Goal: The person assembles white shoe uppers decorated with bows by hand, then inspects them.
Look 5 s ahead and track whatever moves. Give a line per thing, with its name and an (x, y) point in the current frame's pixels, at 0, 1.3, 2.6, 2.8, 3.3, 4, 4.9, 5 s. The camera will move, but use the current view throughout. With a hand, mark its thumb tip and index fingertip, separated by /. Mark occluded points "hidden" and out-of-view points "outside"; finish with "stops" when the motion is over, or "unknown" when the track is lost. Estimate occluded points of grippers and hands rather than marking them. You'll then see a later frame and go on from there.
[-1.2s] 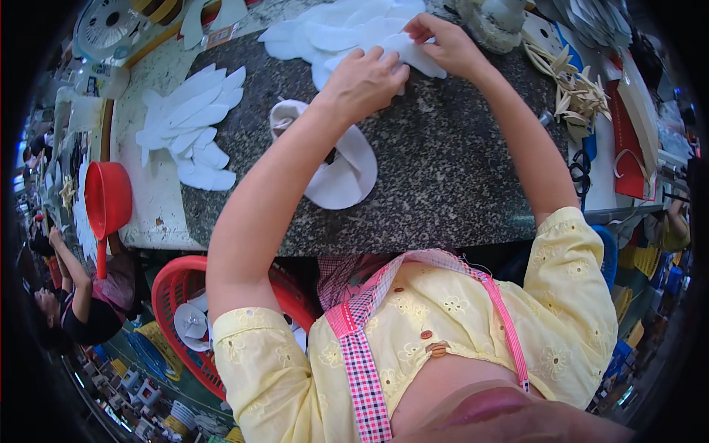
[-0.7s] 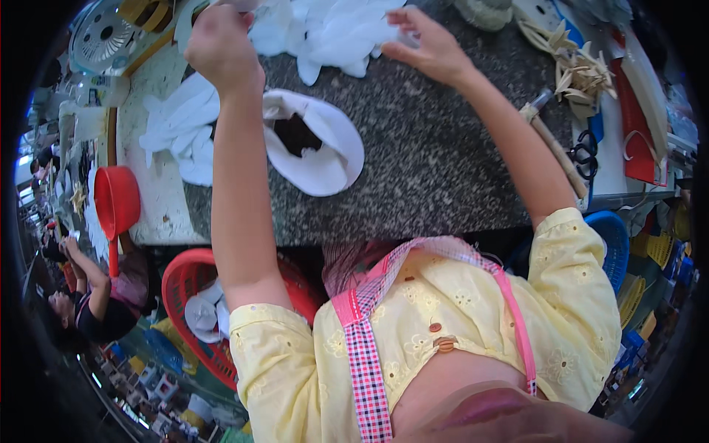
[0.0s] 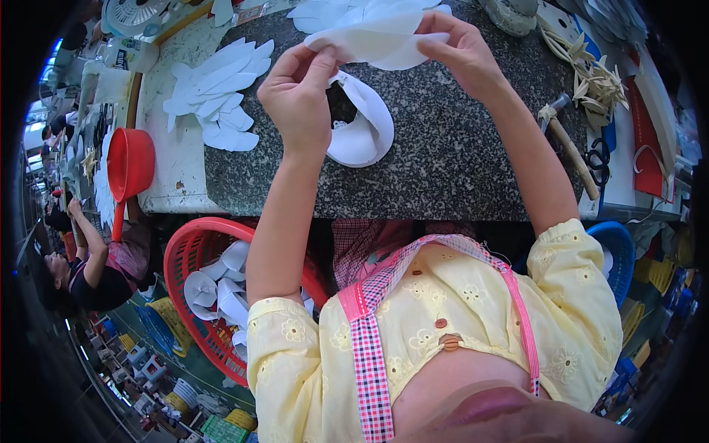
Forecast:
white shoe upper: (360, 124) (360, 124) (348, 134) (348, 130) (344, 114) (345, 117) (339, 120) (338, 119)
white crescent-shaped stiffener piece: (377, 42) (411, 211) (384, 180) (386, 163) (367, 148) (365, 139) stops
left hand: (327, 49)/(325, 40) (342, 159)/(344, 127) (315, 93)/(326, 90) (323, 148)/(315, 133) (349, 156)/(341, 156) (348, 144)/(341, 146) (341, 159)/(338, 143) (341, 164)/(340, 147)
right hand: (419, 38)/(405, 26) (430, 184)/(432, 173) (393, 158)/(377, 147) (397, 141)/(377, 132) (382, 132)/(374, 122) (383, 117)/(385, 114) (386, 119)/(394, 111) (387, 126)/(383, 119)

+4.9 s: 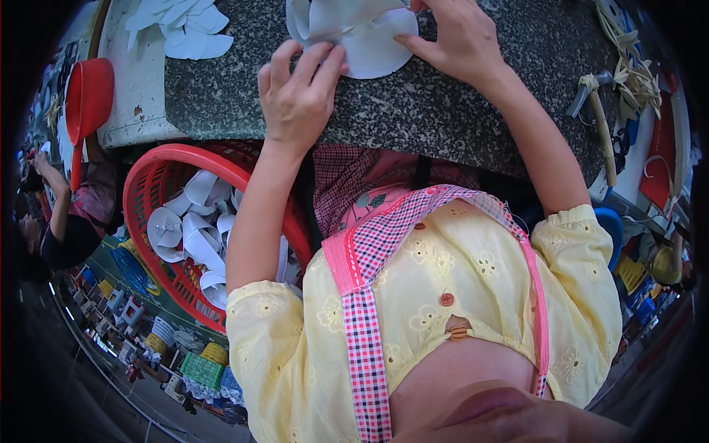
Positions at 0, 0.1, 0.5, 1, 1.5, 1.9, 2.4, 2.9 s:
white shoe upper: (349, 20) (348, 18) (376, 6) (381, 3) (375, 54) outside (409, 14) (405, 14)
white crescent-shaped stiffener piece: (377, 49) (376, 49) (391, 32) (403, 34) hidden hidden hidden hidden
left hand: (341, 70)/(341, 50) (340, 77)/(343, 55) (316, 20)/(300, 4) (372, 34)/outside (348, 101)/(362, 65) (302, 46)/outside (343, 46)/(331, 19) (377, 48)/(378, 30)
right hand: (412, 31)/(425, 23) (414, 38)/(412, 28) (441, 6)/(434, 3) (427, 24)/outside outside (431, 39)/outside (462, 48)/(438, 0) (467, 79)/(429, 29)

